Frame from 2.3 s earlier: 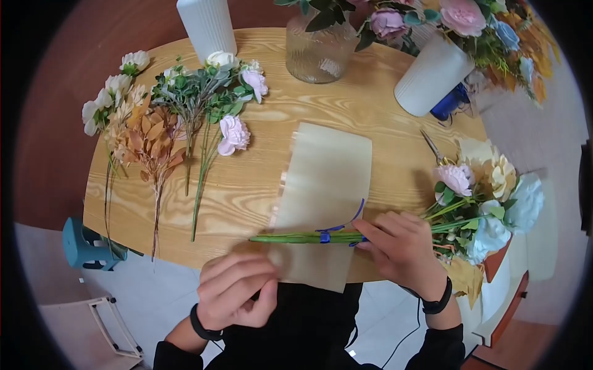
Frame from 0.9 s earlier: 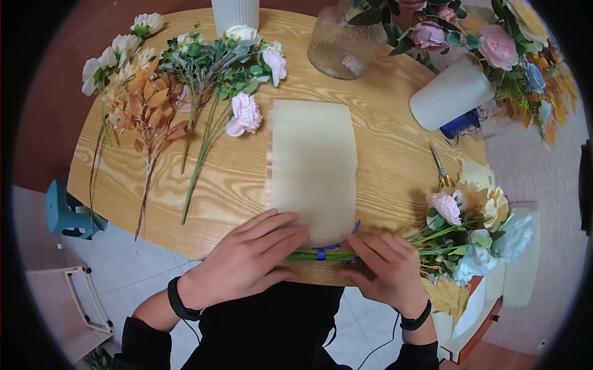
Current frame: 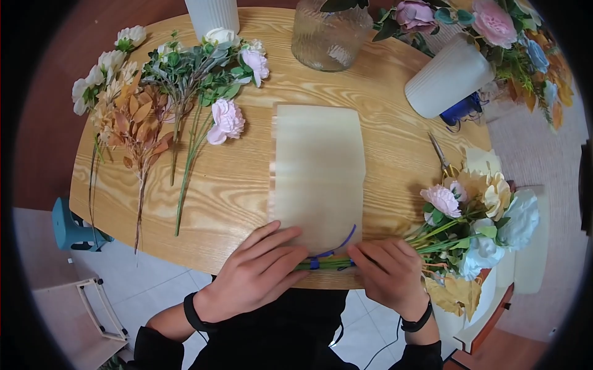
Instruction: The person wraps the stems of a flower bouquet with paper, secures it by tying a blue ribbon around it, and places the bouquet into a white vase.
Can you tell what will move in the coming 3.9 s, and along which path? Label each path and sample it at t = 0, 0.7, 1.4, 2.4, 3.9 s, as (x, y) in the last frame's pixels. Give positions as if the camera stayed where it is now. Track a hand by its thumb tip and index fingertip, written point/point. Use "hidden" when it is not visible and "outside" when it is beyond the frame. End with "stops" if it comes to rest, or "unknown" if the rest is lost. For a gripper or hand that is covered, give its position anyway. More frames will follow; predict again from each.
bouquet of blue, pink and cream flowers: (449, 239) (450, 236) (451, 238) (454, 236) (471, 225)
beige wrapping paper sheet: (318, 187) (318, 196) (321, 194) (312, 194) (302, 189)
left hand: (301, 273)/(302, 256) (289, 276)/(294, 265) (289, 274)/(306, 259) (296, 264)/(301, 247) (302, 251)/(300, 251)
right hand: (358, 270)/(354, 248) (369, 263)/(359, 250) (355, 274)/(340, 253) (356, 263)/(346, 243) (339, 253)/(341, 250)

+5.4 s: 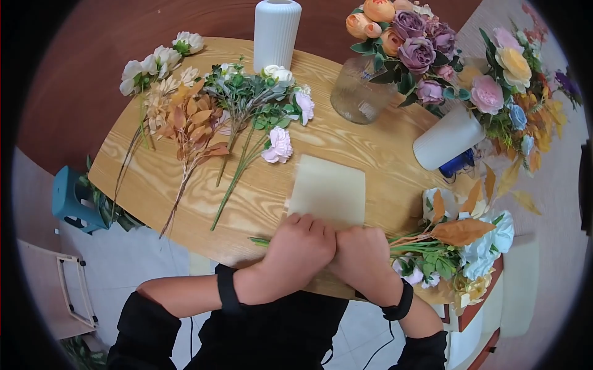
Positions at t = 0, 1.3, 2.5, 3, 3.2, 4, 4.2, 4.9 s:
beige wrapping paper sheet: (326, 202) (328, 211) (328, 207) (304, 199) (319, 204) (303, 202) (325, 207) (315, 207)
left hand: (317, 247)/(315, 241) (317, 258)/(317, 252) (300, 243)/(304, 235) (311, 245)/(309, 242) (313, 246)/(313, 243) (297, 248)/(296, 244) (309, 244)/(307, 239) (305, 242)/(305, 242)
right hand: (335, 254)/(338, 250) (345, 255)/(349, 260) (337, 252)/(341, 245) (336, 242)/(337, 237) (335, 253)/(339, 244) (331, 244)/(334, 239) (337, 253)/(339, 245) (366, 242)/(368, 235)

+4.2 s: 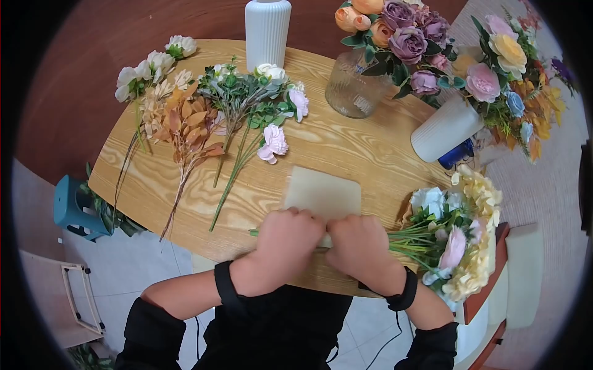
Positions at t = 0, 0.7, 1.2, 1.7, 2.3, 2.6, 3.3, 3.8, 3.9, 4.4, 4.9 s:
bouquet of blue, pink and cream flowers: (433, 239) (440, 234) (471, 230) (453, 218) (439, 215) (445, 216) (435, 205) (438, 202) (435, 199) (442, 215) (438, 217)
beige wrapping paper sheet: (322, 203) (312, 203) (330, 214) (319, 201) (309, 198) (320, 203) (316, 202) (311, 199) (312, 201) (307, 199) (312, 239)
left hand: (308, 241)/(306, 236) (303, 239)/(303, 239) (309, 244)/(314, 237) (302, 243)/(304, 231) (314, 243)/(309, 229) (306, 238)/(303, 232) (301, 238)/(300, 231) (297, 238)/(297, 230) (294, 239)/(295, 231) (293, 233)/(294, 224) (292, 245)/(290, 233)
right hand: (336, 249)/(338, 241) (365, 237)/(367, 230) (373, 239)/(369, 231) (340, 237)/(343, 226) (323, 230)/(330, 222) (333, 237)/(337, 231) (330, 235)/(331, 230) (324, 229)/(327, 224) (323, 232)/(325, 227) (328, 234)/(330, 227) (325, 242)/(323, 237)

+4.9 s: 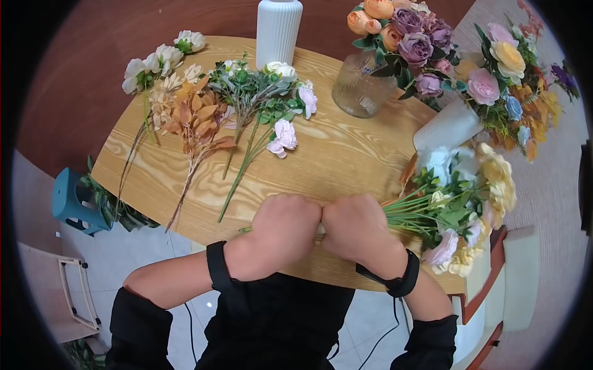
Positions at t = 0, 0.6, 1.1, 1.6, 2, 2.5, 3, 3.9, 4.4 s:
bouquet of blue, pink and cream flowers: (440, 211) (438, 216) (446, 194) (436, 181) (430, 176) (455, 152) (476, 140) (555, 142) (573, 231)
beige wrapping paper sheet: (321, 231) (318, 237) (321, 237) (309, 224) (312, 218) (305, 211) (302, 222) (403, 262) (432, 313)
left hand: (301, 236)/(299, 225) (299, 243)/(301, 229) (297, 242)/(298, 233) (289, 250)/(288, 239) (287, 224)/(289, 213) (302, 217)/(299, 209) (305, 225)/(305, 220) (380, 316)/(383, 302) (345, 355)/(358, 336)
right hand: (333, 234)/(331, 229) (332, 238)/(333, 236) (334, 238)/(336, 231) (329, 223)/(328, 216) (328, 222)/(332, 216) (314, 206)/(318, 204) (316, 217)/(320, 213) (431, 339)/(468, 262) (406, 360)/(430, 353)

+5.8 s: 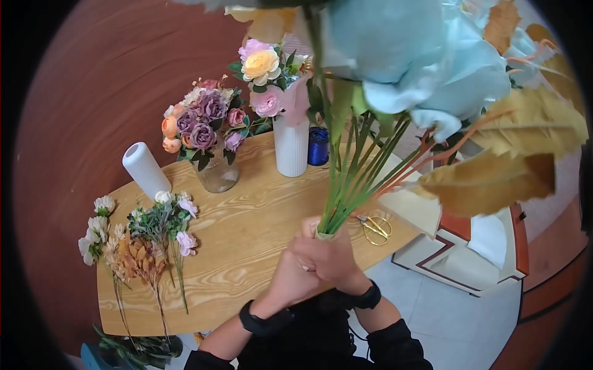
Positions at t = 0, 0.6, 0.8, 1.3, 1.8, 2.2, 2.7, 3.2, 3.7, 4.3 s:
bouquet of blue, pink and cream flowers: (394, 102) (521, 199) (536, 251) (526, 307) (520, 292) (514, 278) (515, 283) (506, 266) (496, 261) (476, 244)
beige wrapping paper sheet: (323, 238) (401, 278) (420, 289) (434, 296) (426, 295) (416, 290) (421, 292) (407, 290) (395, 292) (369, 284)
beige wrapping paper sheet: (410, 199) (410, 199) (410, 199) (409, 194) (404, 190) (403, 185) (401, 186) (387, 176) stops
left hand: (334, 271)/(333, 258) (339, 272)/(355, 258) (372, 240)/(385, 223) (375, 206)/(375, 202) (380, 195)/(372, 196) (365, 189)/(362, 189) (409, 237)/(414, 223) (333, 140)/(338, 135) (327, 168)/(324, 169) (320, 166)/(316, 167)
right hand: (286, 250)/(315, 255) (410, 253)/(430, 268) (440, 272)/(452, 289) (454, 292)/(456, 306) (448, 290)/(451, 304) (434, 282)/(441, 296) (439, 284)/(446, 298) (426, 280)/(435, 292) (413, 282)/(424, 292) (389, 271)/(401, 282)

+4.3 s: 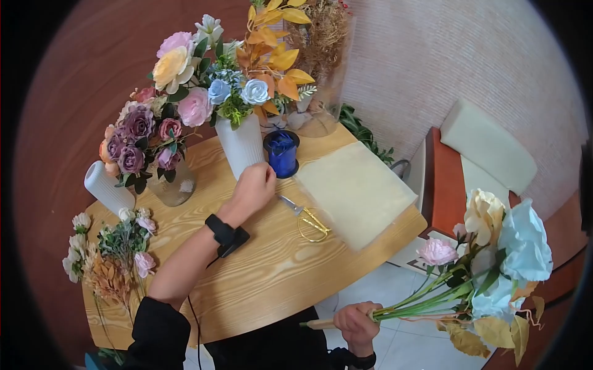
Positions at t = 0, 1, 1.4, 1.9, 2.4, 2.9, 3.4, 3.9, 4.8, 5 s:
bouquet of blue, pink and cream flowers: (468, 282) (435, 252) (415, 244) (416, 237) (413, 236) (414, 240) (413, 236) (411, 236) (415, 240) (407, 237)
beige wrapping paper sheet: (324, 324) (294, 324) (290, 323) (293, 321) (290, 323) stops
spool of blue ribbon: (282, 154) (263, 184) (271, 179) (282, 164) (278, 168) (264, 182) (272, 175) (283, 162) stops
left hand: (273, 175)/(269, 175) (195, 237)/(200, 227) (259, 186)/(263, 173) (260, 169)/(264, 150) (240, 199)/(239, 198) (213, 242)/(213, 243) (260, 178)/(262, 169) (261, 191)/(259, 181) (251, 189)/(250, 184) (260, 188)/(260, 180)
right hand: (350, 310)/(365, 322) (317, 294)/(325, 316) (305, 292)/(315, 314) (308, 292)/(316, 311) (304, 292)/(316, 313) (305, 291)/(318, 313) (304, 290)/(314, 312) (300, 292)/(311, 312) (303, 291)/(316, 313) (303, 292)/(316, 311)

